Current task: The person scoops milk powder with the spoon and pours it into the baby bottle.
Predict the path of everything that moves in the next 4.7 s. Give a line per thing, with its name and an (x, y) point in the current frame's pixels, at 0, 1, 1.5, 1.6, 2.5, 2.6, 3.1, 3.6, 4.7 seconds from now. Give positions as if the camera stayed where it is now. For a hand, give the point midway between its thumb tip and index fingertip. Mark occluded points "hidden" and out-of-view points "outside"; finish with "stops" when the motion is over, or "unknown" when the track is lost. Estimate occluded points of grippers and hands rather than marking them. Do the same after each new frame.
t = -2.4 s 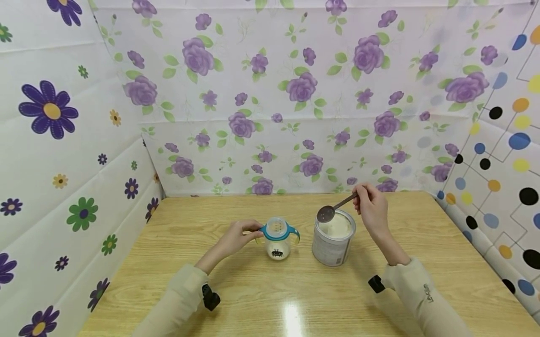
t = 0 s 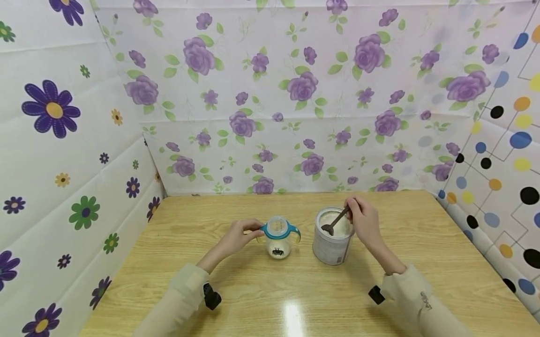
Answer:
brown long-handled spoon: (336, 221) (343, 213) (344, 210) (344, 210) (337, 208) (336, 207) (332, 206) (327, 206) (313, 205)
right hand: (342, 202) (355, 198) (357, 196) (357, 196) (352, 194) (351, 194) (348, 193) (343, 193) (328, 193)

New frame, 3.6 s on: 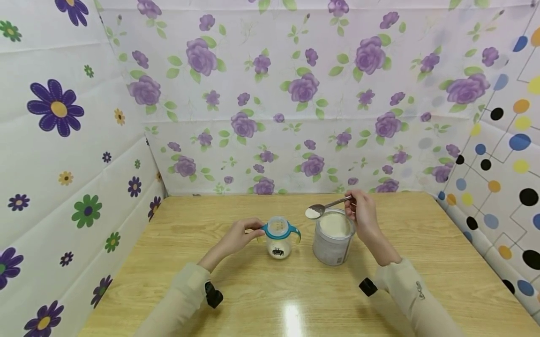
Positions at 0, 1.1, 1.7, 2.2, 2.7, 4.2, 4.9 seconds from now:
brown long-handled spoon: (327, 206) (313, 206) (306, 208) (299, 210) (293, 212) (287, 225) (289, 220)
right hand: (344, 193) (329, 193) (320, 194) (313, 196) (305, 198) (290, 222) (296, 214)

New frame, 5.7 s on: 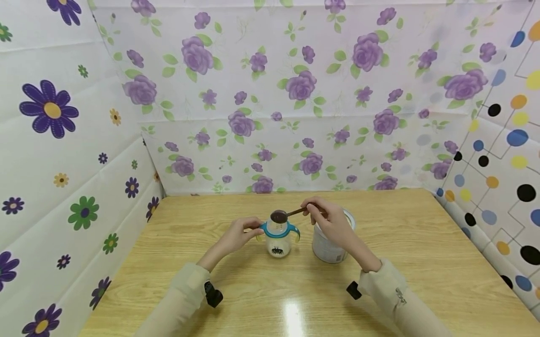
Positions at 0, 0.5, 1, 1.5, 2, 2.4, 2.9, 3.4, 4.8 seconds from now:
brown long-handled spoon: (291, 213) (292, 213) (296, 210) (301, 210) (304, 210) (310, 209) (316, 208) (319, 210) (334, 207)
right hand: (301, 206) (303, 203) (312, 198) (316, 197) (319, 196) (326, 194) (331, 192) (333, 192) (349, 190)

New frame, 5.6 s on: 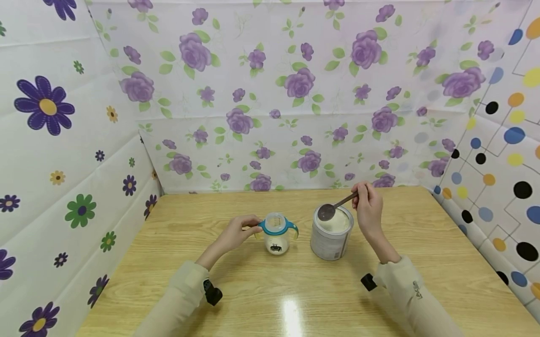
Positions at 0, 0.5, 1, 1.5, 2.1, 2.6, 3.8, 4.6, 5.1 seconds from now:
brown long-handled spoon: (337, 205) (339, 204) (340, 208) (342, 209) (343, 218) (342, 220) (345, 213) (346, 212) (345, 208)
right hand: (351, 187) (346, 189) (339, 199) (338, 206) (337, 204) (342, 199) (356, 199) stops

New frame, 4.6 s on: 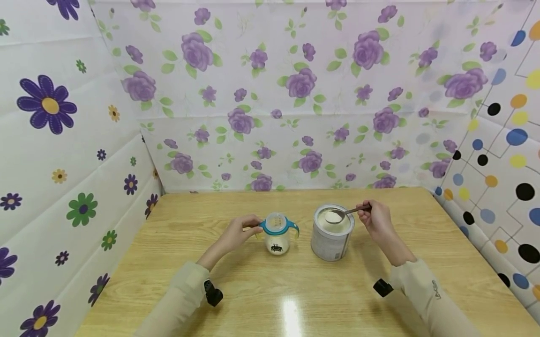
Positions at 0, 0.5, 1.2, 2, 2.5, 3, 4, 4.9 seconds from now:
brown long-handled spoon: (347, 213) (346, 208) (341, 205) (334, 203) (330, 203) (325, 202) (317, 203) (310, 204)
right hand: (359, 200) (360, 197) (356, 194) (350, 192) (345, 190) (340, 190) (333, 190) (327, 191)

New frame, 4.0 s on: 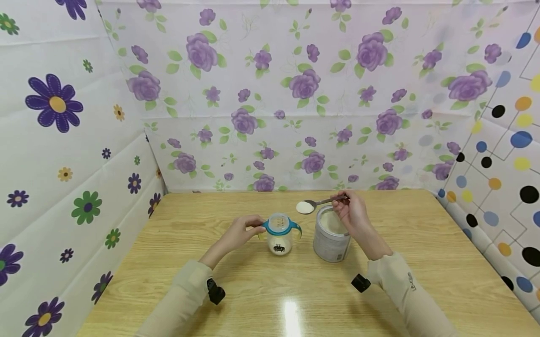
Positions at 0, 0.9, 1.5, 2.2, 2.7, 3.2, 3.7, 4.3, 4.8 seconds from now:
brown long-handled spoon: (320, 203) (313, 204) (308, 205) (301, 208) (294, 210) (290, 214) (288, 217) (284, 220) (284, 222)
right hand: (336, 191) (330, 192) (324, 193) (317, 194) (310, 195) (296, 197) (287, 208) (282, 226) (283, 231)

